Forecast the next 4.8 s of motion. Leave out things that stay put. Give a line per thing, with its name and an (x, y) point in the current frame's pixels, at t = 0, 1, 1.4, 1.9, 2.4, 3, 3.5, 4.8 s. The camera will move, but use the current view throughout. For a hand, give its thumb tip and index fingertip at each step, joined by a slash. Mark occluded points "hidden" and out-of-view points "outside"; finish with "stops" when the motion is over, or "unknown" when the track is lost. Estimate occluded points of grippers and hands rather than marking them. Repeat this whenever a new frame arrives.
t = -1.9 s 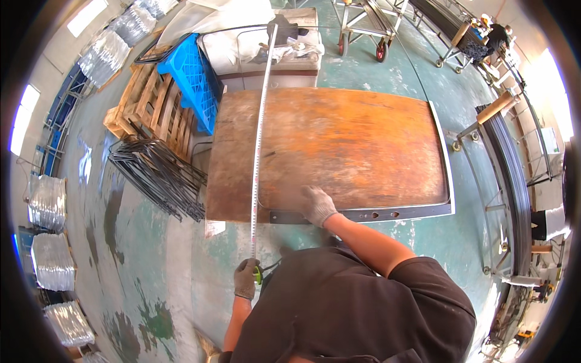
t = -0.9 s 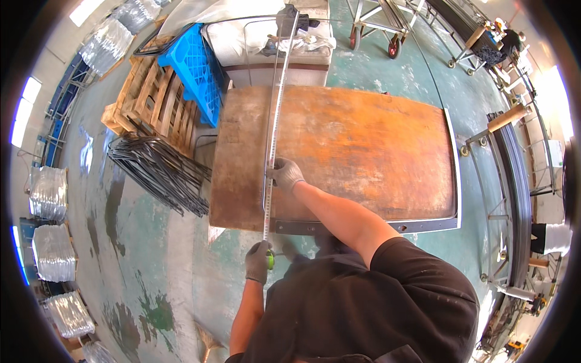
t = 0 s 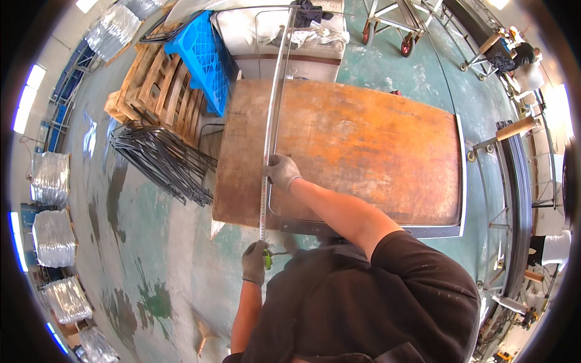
green tape measure: (267, 259) (268, 263) (269, 261) (269, 260) (266, 251) (272, 246) (281, 247) (290, 237)
U-shaped bent metal rod: (367, 225) (362, 227) (359, 225) (357, 224) (368, 222) (380, 226) (387, 226) (389, 226)
left hand: (260, 240)/(267, 246) (262, 245)/(269, 249) (263, 243)/(270, 248) (265, 242)/(270, 247) (262, 234)/(268, 240) (268, 228)/(274, 235) (275, 228)/(282, 235) (285, 217)/(293, 225)
right hand: (263, 169)/(265, 164) (266, 172)/(269, 171) (306, 232)/(303, 218) (307, 234)/(304, 218) (323, 221)/(328, 219) (334, 224)/(340, 220) (360, 228)/(367, 223) (364, 237)/(368, 224)

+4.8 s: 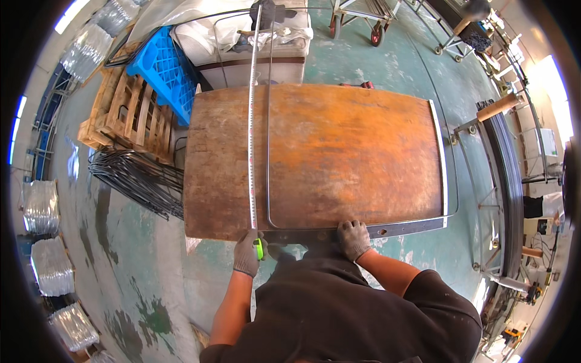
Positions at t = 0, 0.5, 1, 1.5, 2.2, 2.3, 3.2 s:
green tape measure: (259, 248) (267, 251) (267, 257) (267, 262) (269, 262) (269, 260) (274, 261)
left hand: (251, 229)/(261, 235) (261, 231)/(271, 237) (261, 237)/(270, 244) (263, 244)/(270, 250) (261, 244)/(270, 249) (264, 242)/(271, 248) (267, 241)/(274, 248)
right hand: (339, 240)/(342, 226) (332, 243)/(338, 230) (333, 241)/(340, 229) (334, 232)/(340, 229) (326, 234)/(339, 227) (333, 234)/(342, 230) (336, 241)/(342, 225)

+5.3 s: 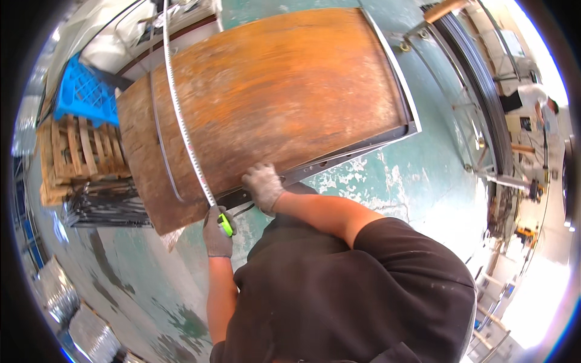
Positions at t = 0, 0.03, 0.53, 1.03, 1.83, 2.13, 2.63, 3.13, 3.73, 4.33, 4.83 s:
green tape measure: (225, 224) (225, 224) (229, 233) (248, 236) (332, 196) (339, 172) (349, 156) (356, 159) (351, 151) (354, 158) (371, 157)
U-shaped bent metal rod: (300, 166) (298, 167) (282, 155) (305, 157) (312, 158) (312, 161) (312, 161) (312, 161) (318, 163) (321, 159) (331, 152)
left hand: (212, 207)/(223, 209) (212, 206)/(223, 209) (217, 214)/(227, 219) (239, 217)/(248, 221) (319, 177)/(328, 182) (333, 151)/(339, 157) (342, 141)/(340, 152) (353, 143)/(347, 147) (337, 147)/(336, 148) (337, 142)/(334, 144) (344, 134)/(340, 134)
right hand: (247, 186)/(248, 183) (244, 187)/(245, 184) (229, 180)/(231, 176) (283, 175)/(282, 170) (340, 151)/(343, 149) (345, 138)/(340, 137) (354, 133)/(349, 137) (359, 135)/(355, 139) (363, 136)/(359, 142) (355, 134)/(351, 145) (368, 135)/(363, 146)

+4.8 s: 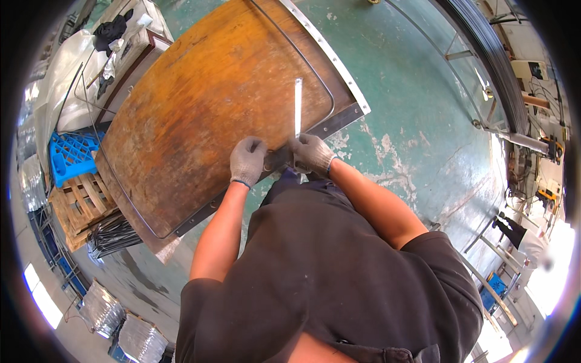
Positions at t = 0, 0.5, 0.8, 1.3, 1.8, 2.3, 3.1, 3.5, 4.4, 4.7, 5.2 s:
green tape measure: (299, 162) (306, 159) (370, 195) (391, 197) (334, 120) (326, 124) (327, 123) (360, 160) (290, 33) (282, 16) (277, 15)
left hand: (264, 144)/(262, 144) (274, 121)/(277, 124) (204, 85)/(207, 87) (281, 141)/(278, 138) (266, 158)/(262, 156) (270, 156)/(266, 158) (276, 162)/(269, 158) (287, 168)/(273, 156) (283, 164)/(280, 161) stops
right hand: (288, 140)/(290, 150) (290, 154)/(299, 152) (363, 191)/(365, 191) (386, 192)/(382, 195) (326, 114)/(329, 117) (322, 120)/(325, 124) (325, 118)/(327, 123) (349, 152)/(350, 160) (276, 23)/(279, 28) (274, 8)/(273, 10) (267, 6)/(268, 7)

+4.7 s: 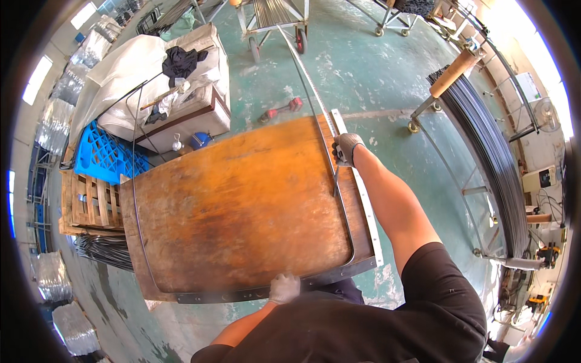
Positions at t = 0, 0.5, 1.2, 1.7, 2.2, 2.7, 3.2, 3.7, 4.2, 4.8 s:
green tape measure: (339, 152) (334, 148) (330, 145) (329, 150) (335, 151) (360, 268) (354, 297) stops
U-shaped bent metal rod: (261, 287) (261, 287) (261, 287) (262, 287) (260, 285) (263, 287) (267, 282) (265, 278) stops
left hand: (295, 284)/(291, 282) (294, 284)/(291, 282) (295, 284)/(291, 282) (295, 284)/(291, 282) (294, 280)/(291, 280) (289, 283)/(286, 280) (291, 291)/(284, 277) (291, 291)/(284, 276) stops
right hand: (334, 141)/(333, 143) (328, 135)/(329, 137) (320, 139)/(322, 143) (323, 138)/(324, 141) (329, 145)/(331, 148) (363, 260)/(361, 268) (355, 290)/(354, 294) stops

